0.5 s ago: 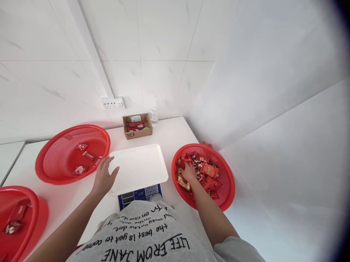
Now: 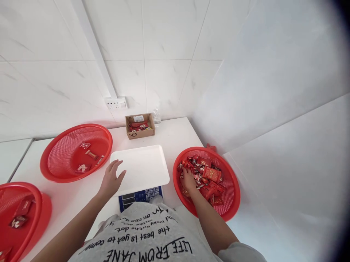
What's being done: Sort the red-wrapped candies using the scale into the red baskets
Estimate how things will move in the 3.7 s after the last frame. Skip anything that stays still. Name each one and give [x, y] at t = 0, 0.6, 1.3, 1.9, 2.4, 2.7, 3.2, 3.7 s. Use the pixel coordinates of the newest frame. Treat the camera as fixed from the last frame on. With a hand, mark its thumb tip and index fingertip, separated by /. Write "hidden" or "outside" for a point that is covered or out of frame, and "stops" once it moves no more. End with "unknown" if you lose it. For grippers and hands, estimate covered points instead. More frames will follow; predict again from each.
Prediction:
bunch of red and gold candies: hidden [182, 167] [192, 178] [147, 178] [147, 178] [135, 179] [115, 172] [116, 173]
dark red candy packet: hidden hidden hidden [138, 169] [133, 161] stops
small orange-red candy: hidden hidden [182, 160] [132, 166] [130, 172] stops
left hand: [124, 170]/[122, 162] [126, 171]/[125, 163] [144, 177]/[146, 170] [130, 170]/[132, 173] [129, 180]/[131, 179] [134, 182]/[138, 183] [117, 170]/[119, 174] [118, 174]/[119, 175]
right hand: [182, 177]/[181, 167] [180, 168]/[184, 160] [185, 162]/[186, 163] [138, 163]/[138, 166] [142, 164]/[142, 165] [136, 167]/[139, 167] [136, 168]/[139, 159] [140, 169]/[141, 161]

